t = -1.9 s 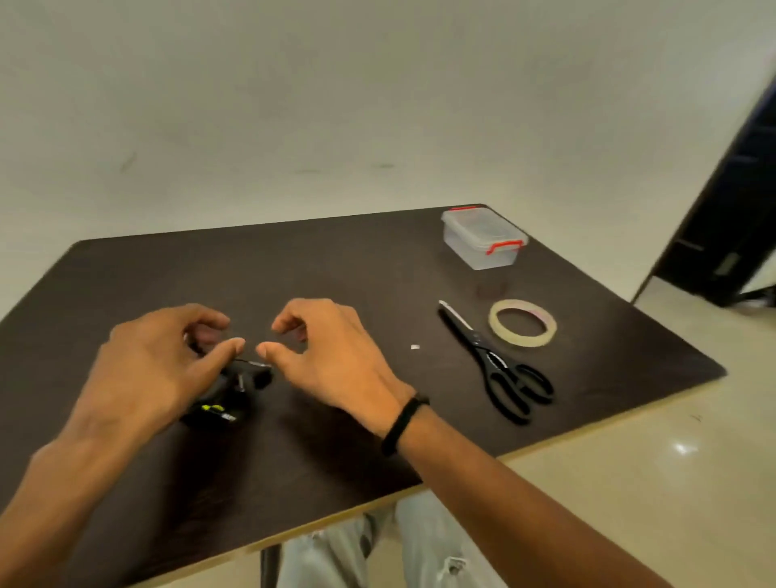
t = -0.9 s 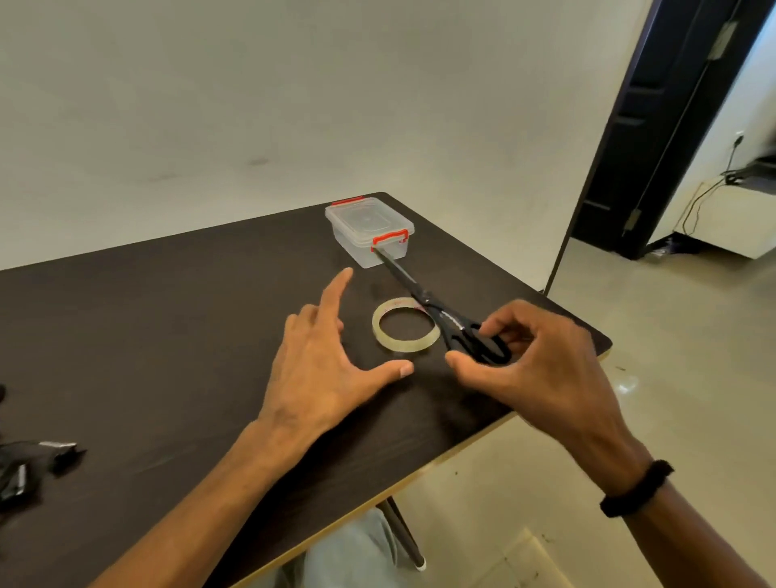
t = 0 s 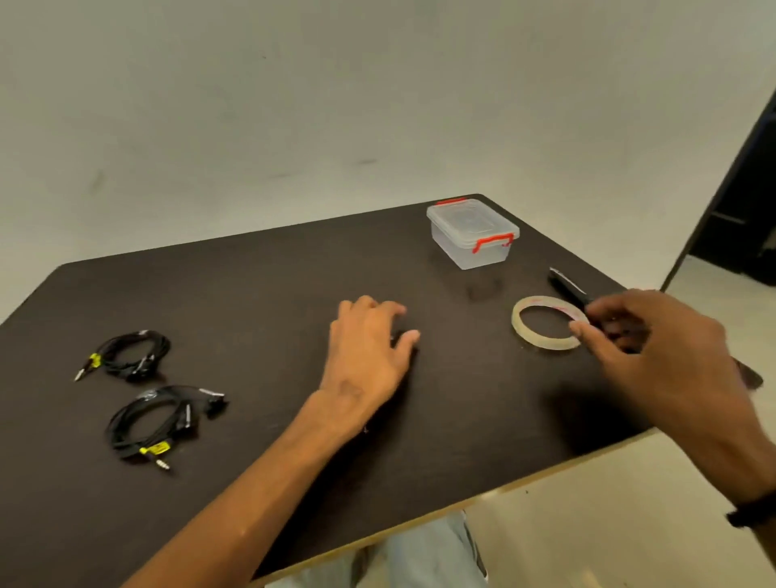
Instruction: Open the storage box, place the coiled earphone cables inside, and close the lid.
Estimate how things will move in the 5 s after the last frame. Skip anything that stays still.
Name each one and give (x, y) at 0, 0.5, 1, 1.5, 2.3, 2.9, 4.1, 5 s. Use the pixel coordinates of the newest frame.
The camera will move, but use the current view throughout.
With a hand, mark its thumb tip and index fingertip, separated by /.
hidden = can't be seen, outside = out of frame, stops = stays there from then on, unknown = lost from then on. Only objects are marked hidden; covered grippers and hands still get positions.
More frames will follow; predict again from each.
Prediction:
clear plastic box with red latches: (472, 242) (472, 242) (472, 242) (472, 242) (472, 242) (469, 242) (327, 375) (323, 377)
clear plastic lid: (473, 221) (473, 221) (473, 221) (473, 221) (473, 221) (471, 221) (323, 347) (318, 350)
left hand: (414, 331)/(403, 309) (406, 346)/(410, 338) (386, 344)/(401, 337) (473, 366)/(470, 347) (450, 303)/(448, 298) (422, 259)/(425, 257) (242, 353)/(252, 362) (215, 352)/(245, 358)
right hand: (568, 337)/(584, 319) (427, 334)/(407, 329) (395, 352)/(397, 343) (553, 458)/(544, 462) (487, 322)/(497, 321) (477, 242)/(474, 253) (384, 319)/(380, 331) (390, 331)/(383, 352)

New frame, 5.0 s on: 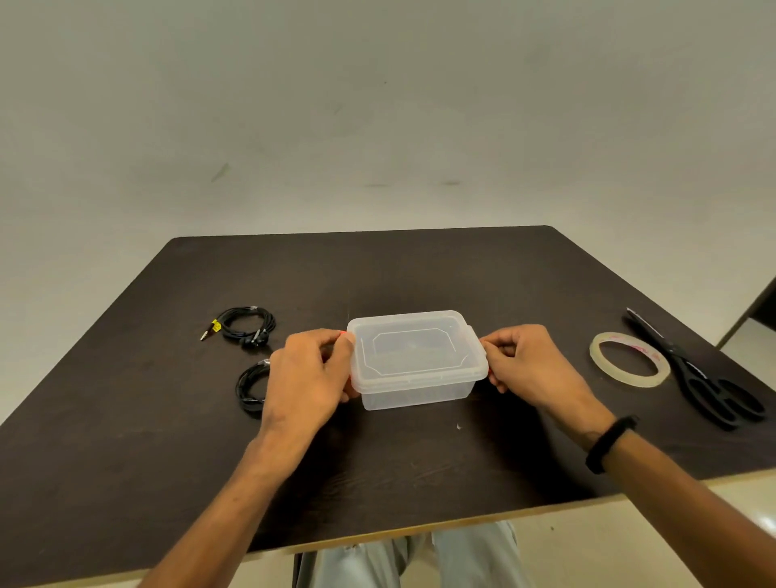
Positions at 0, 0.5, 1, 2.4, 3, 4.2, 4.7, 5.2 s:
clear plastic lid: (416, 348) (417, 347) (394, 256) (374, 300) stops
coiled black earphones with yellow tag: (256, 388) (256, 388) (256, 388) (277, 385) (308, 304) (445, 271) (426, 340) (427, 365)
coiled black earphones with yellow tag: (244, 327) (244, 327) (244, 327) (249, 322) (250, 297) (406, 343) (394, 359) (393, 366)
left hand: (342, 334)/(365, 343) (343, 328)/(340, 380) (306, 228)/(330, 259) (223, 327)/(229, 320) (218, 309)/(220, 303) (390, 348)/(395, 336) (382, 350)/(384, 347) (324, 292)/(312, 311)
right hand: (480, 342)/(472, 359) (476, 319)/(475, 351) (471, 209)/(453, 257) (295, 385)/(267, 387) (325, 326)/(300, 313) (464, 293)/(453, 267) (449, 357)/(433, 335) (443, 315)/(421, 319)

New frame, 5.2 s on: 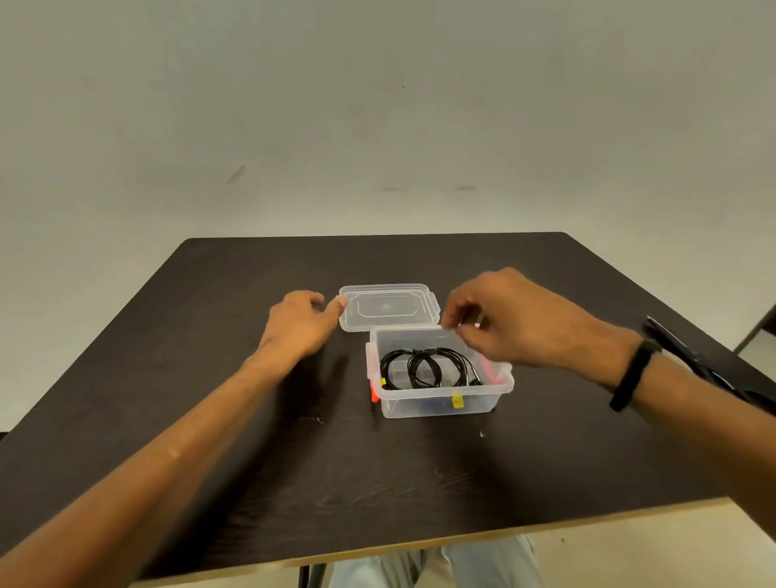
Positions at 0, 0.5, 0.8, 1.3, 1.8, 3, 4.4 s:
clear plastic box with red latches: (439, 375) (439, 375) (439, 375) (439, 375) (435, 379) (434, 376) (389, 243)
clear plastic lid: (388, 307) (398, 307) (417, 266) (449, 338) (434, 354) (435, 349) (389, 226)
coiled black earphones with yellow tag: (443, 370) (443, 370) (443, 370) (443, 370) (447, 367) (445, 368) (398, 247)
coiled black earphones with yellow tag: (409, 370) (409, 370) (409, 370) (409, 370) (416, 367) (414, 369) (378, 247)
left hand: (343, 296)/(330, 315) (356, 293)/(354, 309) (356, 245)/(358, 285) (397, 351)/(382, 330) (391, 374)/(384, 352) (377, 343)/(374, 370) (321, 213)/(330, 236)
right hand: (467, 321)/(444, 324) (444, 295)/(451, 315) (481, 233)/(473, 269) (534, 342)/(506, 325) (504, 362)/(497, 337) (490, 353)/(489, 361) (437, 207)/(445, 230)

